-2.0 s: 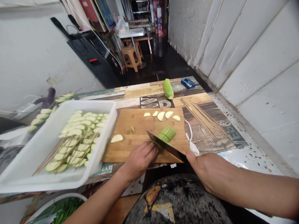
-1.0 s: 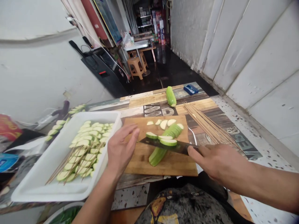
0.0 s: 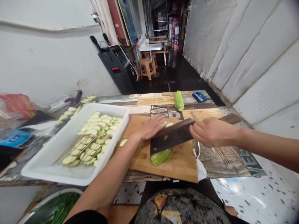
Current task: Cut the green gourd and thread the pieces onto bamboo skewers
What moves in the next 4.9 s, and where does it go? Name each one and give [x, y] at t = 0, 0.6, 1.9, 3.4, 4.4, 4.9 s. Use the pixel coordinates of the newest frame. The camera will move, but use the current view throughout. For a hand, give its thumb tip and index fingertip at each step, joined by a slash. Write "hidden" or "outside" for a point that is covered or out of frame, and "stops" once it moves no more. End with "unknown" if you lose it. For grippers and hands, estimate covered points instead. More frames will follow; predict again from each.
black cleaver: [174, 136] [186, 148] [183, 154] [179, 157] [176, 160] [175, 162]
short green gourd piece: [160, 157] [164, 154] [166, 154] [164, 159] [161, 161] [161, 160]
left hand: [163, 127]/[167, 120] [159, 162]/[165, 154] [164, 166]/[169, 156] [158, 167]/[167, 159] [156, 168]/[165, 162] [155, 170]/[162, 165]
right hand: [197, 134]/[195, 132] [210, 169]/[213, 168] [204, 165]/[209, 167] [207, 174]/[206, 174] [202, 174]/[204, 178] [204, 179]/[206, 184]

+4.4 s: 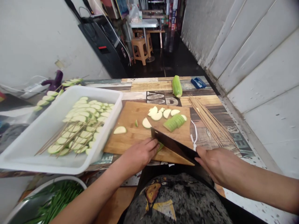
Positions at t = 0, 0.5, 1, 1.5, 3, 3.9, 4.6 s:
black cleaver: [175, 146] [174, 147] [174, 148] [171, 150] [172, 156] [185, 133] [184, 138]
short green gourd piece: [159, 147] [159, 146] [158, 145] [157, 148] [153, 151] hidden hidden
left hand: [154, 153]/[163, 148] [153, 155]/[160, 151] [152, 156]/[159, 152] [152, 157]/[158, 151] [147, 160]/[153, 154] [127, 137]/[130, 130] [127, 123]/[129, 123]
right hand: [200, 158]/[202, 161] [204, 162]/[205, 166] [202, 161]/[202, 164] [199, 165]/[200, 167] [201, 174]/[203, 180] [208, 149]/[212, 150] [211, 138]/[207, 135]

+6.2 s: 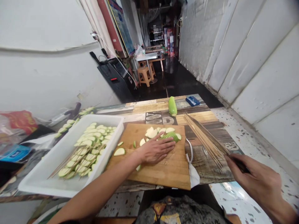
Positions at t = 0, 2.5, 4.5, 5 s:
black cleaver: [210, 137] [211, 146] [194, 126] [190, 126]
row of green gourd slices: [171, 136] [165, 129] stops
long green gourd: [172, 106] [172, 106] [160, 148] [159, 149]
left hand: [167, 155]/[176, 148] [151, 127]/[149, 121] [152, 154]/[159, 146] [153, 162]/[158, 158]
right hand: [228, 158]/[230, 156] [219, 159]/[221, 156] [209, 151]/[226, 165] unknown

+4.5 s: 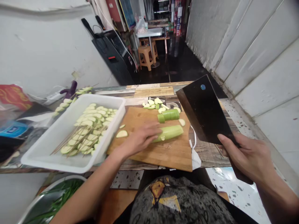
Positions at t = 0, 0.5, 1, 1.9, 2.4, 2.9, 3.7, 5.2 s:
black cleaver: [206, 112] [201, 111] [196, 110] [169, 127] [165, 130] [166, 131] [165, 131] [163, 126]
long green gourd: [164, 133] [163, 133] [159, 135] [162, 139] [161, 140] [161, 141] [161, 141] [165, 142]
left hand: [157, 138]/[164, 130] [157, 145]/[163, 142] [127, 158]/[128, 146] [159, 147]/[162, 136] [158, 150]/[159, 138] [158, 149]/[159, 138] [159, 149]/[159, 138] [161, 148]/[162, 135]

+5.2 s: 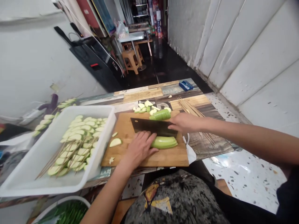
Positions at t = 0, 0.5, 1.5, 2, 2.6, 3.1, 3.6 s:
black cleaver: [155, 128] [169, 98] [199, 113] [186, 129] [171, 131] [170, 130] [171, 127]
long green gourd: [160, 142] [156, 146] [156, 146] [156, 143] [151, 151] stops
pale-fleshed gourd half: hidden [162, 129] [128, 124] [125, 134] stops
left hand: [157, 149]/[156, 136] [152, 136]/[156, 126] [132, 129]/[121, 130] [156, 153]/[154, 140] [155, 144]/[161, 137] [154, 146]/[163, 136] [155, 144]/[164, 135]
right hand: [169, 127]/[169, 127] [189, 113]/[195, 118] [211, 130]/[221, 140] [205, 141]/[211, 146] [209, 142]/[197, 141] [206, 137]/[197, 139] [204, 133]/[197, 136]

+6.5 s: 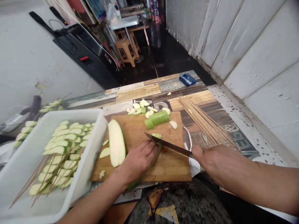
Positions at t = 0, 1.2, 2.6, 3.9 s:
black cleaver: hidden [165, 150] [165, 159] [170, 147]
long green gourd: [147, 163] [149, 160] [146, 167] [156, 153]
left hand: [153, 155]/[159, 148] [150, 162]/[157, 154] [144, 169]/[153, 160] [158, 159]/[161, 152]

